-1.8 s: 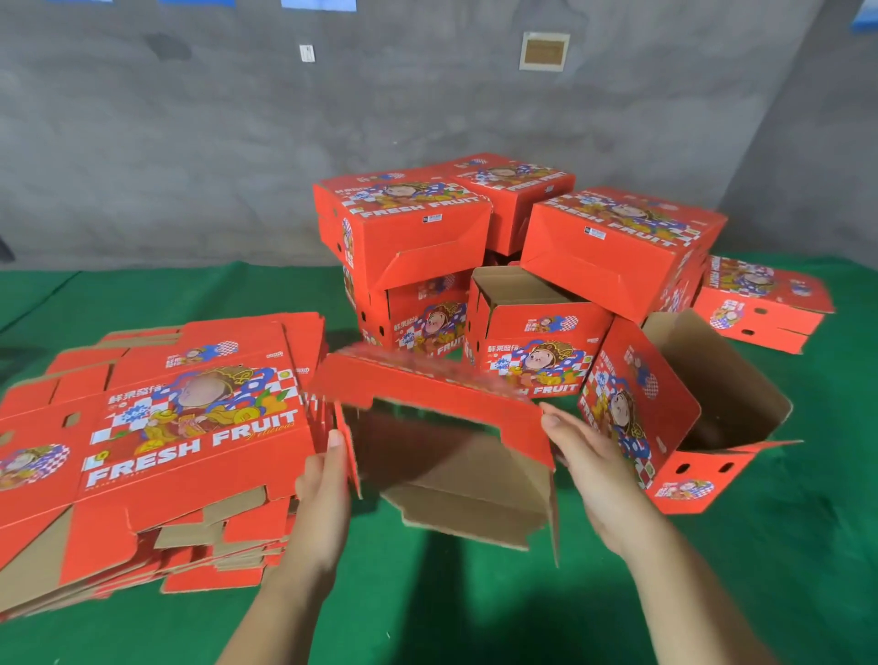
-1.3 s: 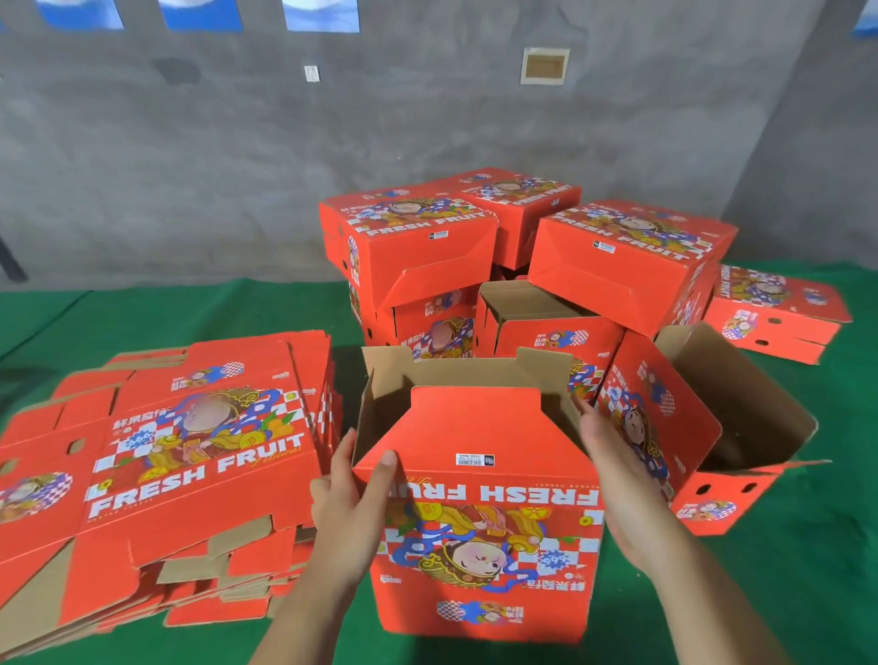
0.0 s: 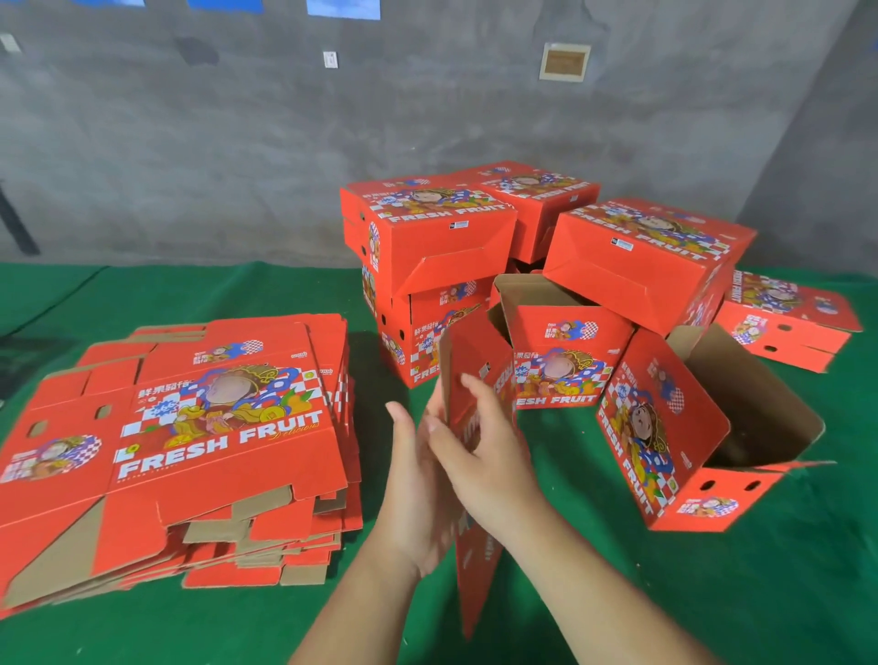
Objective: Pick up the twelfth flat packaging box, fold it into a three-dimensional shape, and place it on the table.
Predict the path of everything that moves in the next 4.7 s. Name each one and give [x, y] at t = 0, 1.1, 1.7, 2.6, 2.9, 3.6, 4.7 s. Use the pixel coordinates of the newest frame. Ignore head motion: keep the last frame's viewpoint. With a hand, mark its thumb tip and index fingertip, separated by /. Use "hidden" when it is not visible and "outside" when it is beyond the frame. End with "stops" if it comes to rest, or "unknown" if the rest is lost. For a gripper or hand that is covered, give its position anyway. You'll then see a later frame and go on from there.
red Fresh Fruit cardboard box: [477, 446] [511, 460] [510, 486] [511, 470] [506, 474] [512, 457] [506, 472]
left hand: [407, 398]/[462, 378] [398, 393]/[385, 386] [433, 435]/[409, 397] [438, 443]/[406, 415] [437, 456]/[427, 410] [478, 415]/[453, 369] [458, 402]/[407, 384]
right hand: [423, 420]/[458, 371] [658, 408]/[649, 415] [594, 372]/[578, 392] [622, 378]/[621, 358] [554, 453]/[548, 409] [543, 457]/[564, 377] [558, 389]/[578, 377]

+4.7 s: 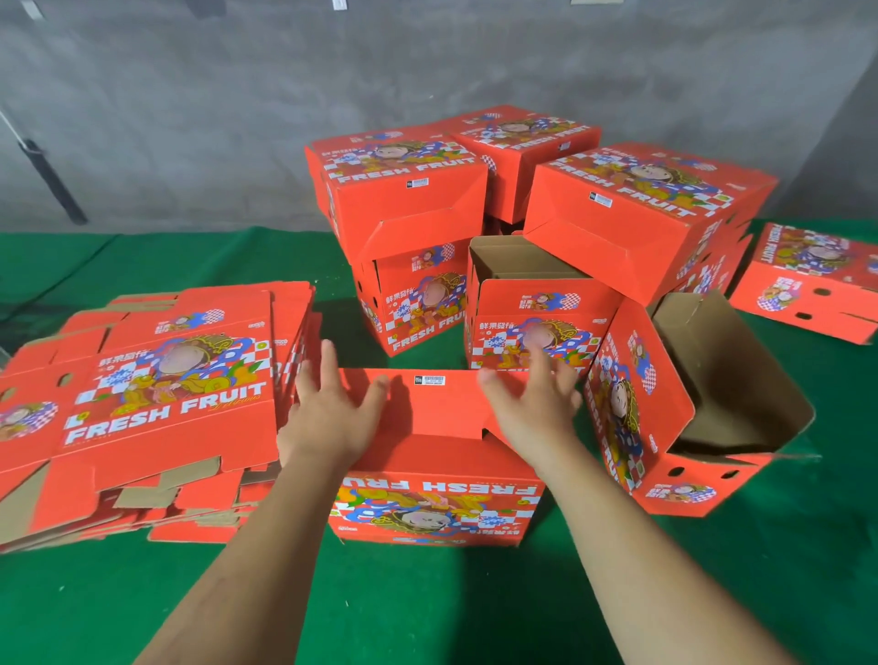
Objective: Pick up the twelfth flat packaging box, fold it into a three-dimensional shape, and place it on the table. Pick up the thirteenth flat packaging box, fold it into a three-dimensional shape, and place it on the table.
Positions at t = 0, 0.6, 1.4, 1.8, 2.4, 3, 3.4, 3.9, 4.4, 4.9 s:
red Fresh Fruit cardboard box: [432, 452] [463, 432] [541, 300] [796, 260] [781, 302] [766, 335] [674, 324] stops
red Fresh Fruit cardboard box: [134, 398] [134, 398] [134, 398] [134, 398] [134, 398] [134, 398] [134, 398] [108, 409] [190, 401] [324, 414]
left hand: [382, 379]/[339, 357] [368, 397]/[343, 361] [416, 381]/[405, 359] [480, 420]/[482, 404] [522, 433]/[525, 422] [540, 453]/[547, 442] [443, 452]/[448, 428] [175, 446]/[179, 418] [218, 455]/[225, 410] [206, 404]/[206, 390]
right hand: [491, 367]/[527, 353] [547, 411]/[518, 417] [625, 356]/[635, 329] [725, 381]/outside [672, 418]/[830, 391] [652, 421]/[779, 398] [432, 467]/[456, 383] [244, 413]/[253, 395] [337, 425]/[338, 415] [473, 467]/[486, 439]

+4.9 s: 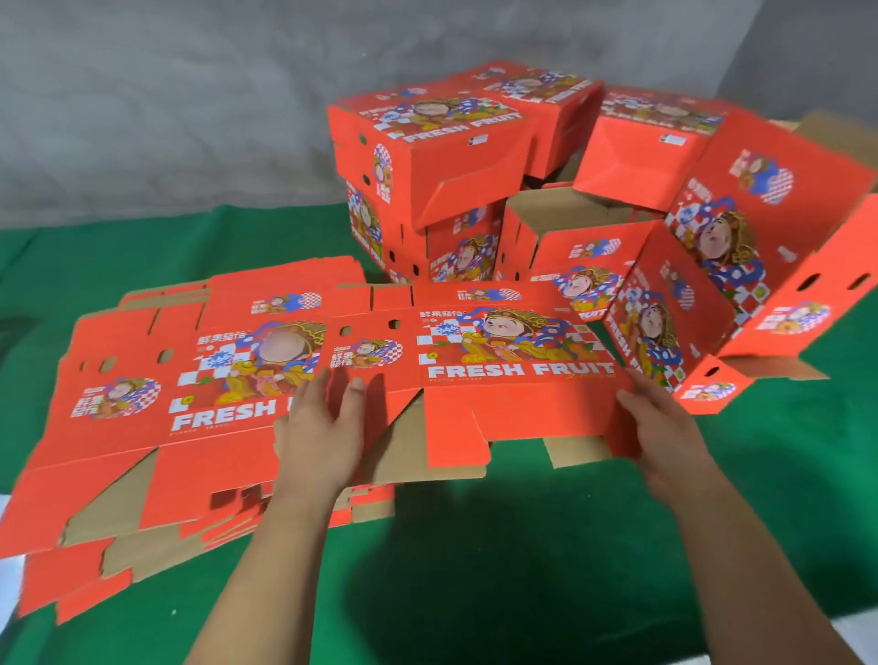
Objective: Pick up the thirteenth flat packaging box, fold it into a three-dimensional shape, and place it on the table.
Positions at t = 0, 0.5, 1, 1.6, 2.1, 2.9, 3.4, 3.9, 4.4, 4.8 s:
red Fresh Fruit cardboard box: [466, 373] [699, 399] outside [771, 352] [790, 297] outside [770, 323] [690, 341] [735, 338] [776, 334]
left hand: [356, 380]/[331, 371] [470, 365]/[443, 340] [593, 369]/[546, 315] [592, 412]/[594, 395] [560, 347]/[565, 346] [567, 321]/[562, 332] [513, 377]/[503, 343] [450, 364]/[454, 332] [482, 373]/[465, 317] [569, 391]/[511, 321]
right hand: [616, 395]/[619, 370] [663, 374]/[623, 389] [758, 323]/[707, 333] [640, 338]/[632, 342] [612, 363]/[596, 332] [570, 405]/[577, 353] [523, 410]/[532, 384] [518, 373]/[529, 331] [536, 377]/[554, 332] [544, 376]/[554, 349]

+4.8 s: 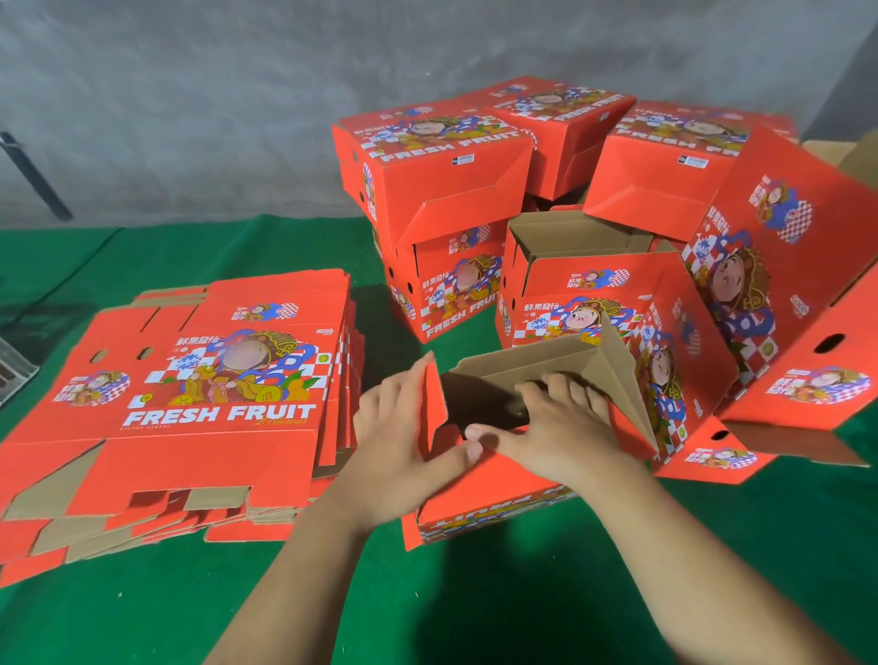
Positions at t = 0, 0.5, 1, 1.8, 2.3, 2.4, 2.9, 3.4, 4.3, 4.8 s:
red Fresh Fruit cardboard box: [521, 439] [520, 446] [521, 433] [519, 430] [532, 443] [529, 449] [529, 463] [495, 382] [437, 333] [427, 294]
left hand: [478, 444]/[437, 357] [460, 415]/[458, 400] [483, 430]/[468, 383] [447, 402]/[438, 360] [472, 411]/[451, 383] [483, 423]/[452, 383] [425, 396]/[432, 418] [423, 426]/[411, 380] [447, 385]/[429, 353] [408, 373]/[413, 350]
right hand: [470, 421]/[515, 389] [483, 422]/[513, 397] [509, 396]/[529, 355] [588, 373]/[596, 357] [574, 394]/[590, 373] [549, 433]/[596, 380] [587, 373]/[598, 368] [587, 423]/[576, 383] [488, 388]/[494, 376] [428, 368]/[427, 358]

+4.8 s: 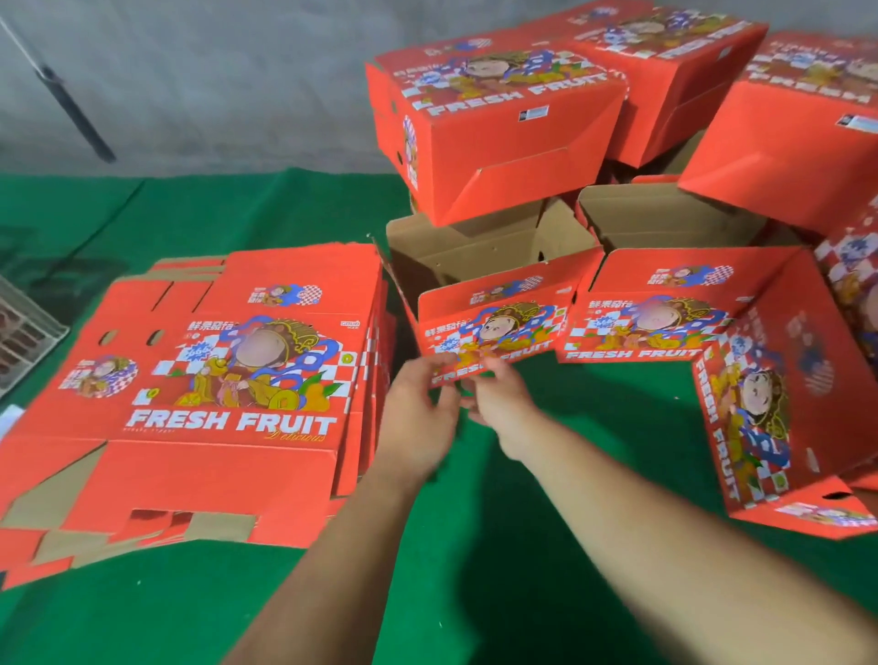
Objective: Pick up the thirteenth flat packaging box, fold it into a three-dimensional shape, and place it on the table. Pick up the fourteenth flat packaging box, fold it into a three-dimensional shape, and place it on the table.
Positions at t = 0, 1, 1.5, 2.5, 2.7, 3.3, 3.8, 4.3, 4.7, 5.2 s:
red Fresh Fruit cardboard box: [199, 391] [356, 370] [541, 433] [419, 601] [422, 610] [565, 524] [647, 477] [632, 493] [591, 489] [567, 491]
left hand: [444, 389]/[452, 361] [371, 465]/[347, 417] [434, 500]/[412, 462] [423, 581]/[429, 515] [382, 545]/[389, 498] [531, 561]/[422, 430] [780, 656]/[591, 461] [496, 474]/[501, 464] [463, 452]/[474, 445] [543, 536]/[478, 446]
right hand: [468, 377]/[467, 363] [533, 374]/[528, 338] [660, 537]/[624, 501] outside/[452, 612] outside/[512, 643] [664, 436]/[667, 447] [739, 391]/[695, 396] [770, 425]/[777, 417] [736, 448]/[724, 368] [677, 397]/[673, 412]

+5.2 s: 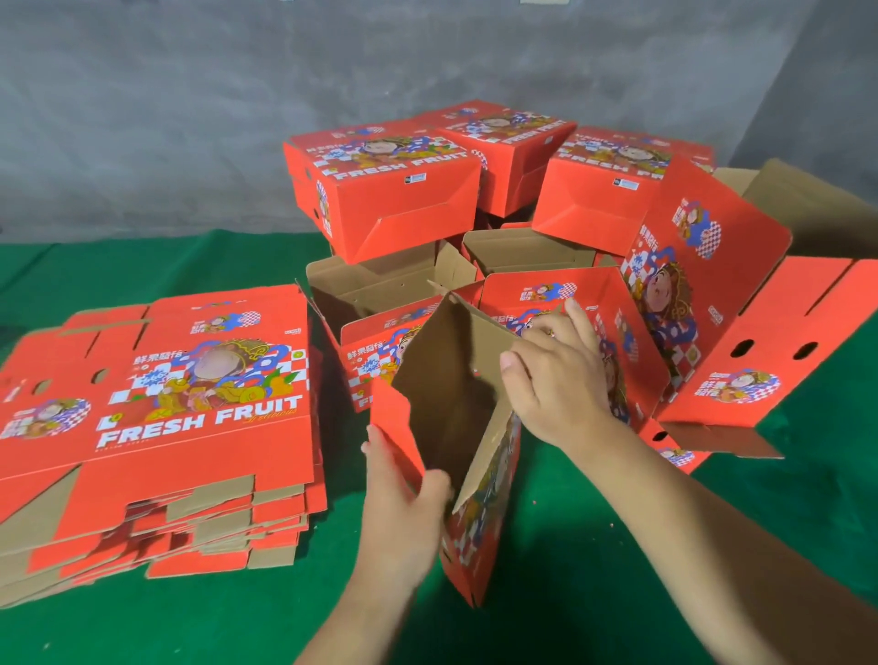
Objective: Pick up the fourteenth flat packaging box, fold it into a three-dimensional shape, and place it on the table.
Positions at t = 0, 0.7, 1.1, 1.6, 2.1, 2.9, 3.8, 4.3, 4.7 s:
red Fresh Fruit cardboard box: [453, 432] [474, 457] [473, 457] [468, 451] [471, 471] [491, 426] [502, 157] [515, 172] [515, 172]
left hand: [438, 468]/[387, 415] [345, 424]/[357, 381] [408, 425]/[409, 397] [422, 393]/[412, 344] [446, 400]/[409, 376] [370, 389]/[363, 346] [434, 254]/[405, 198] [471, 280]/[484, 271] [332, 355]/[338, 337]
right hand: [513, 350]/[521, 369] [494, 419]/[521, 363] [487, 424]/[525, 342] [537, 433]/[544, 380] [501, 406]/[524, 361] [587, 397]/[571, 386] [563, 210]/[593, 165] [477, 297]/[461, 279] [337, 368]/[329, 346]

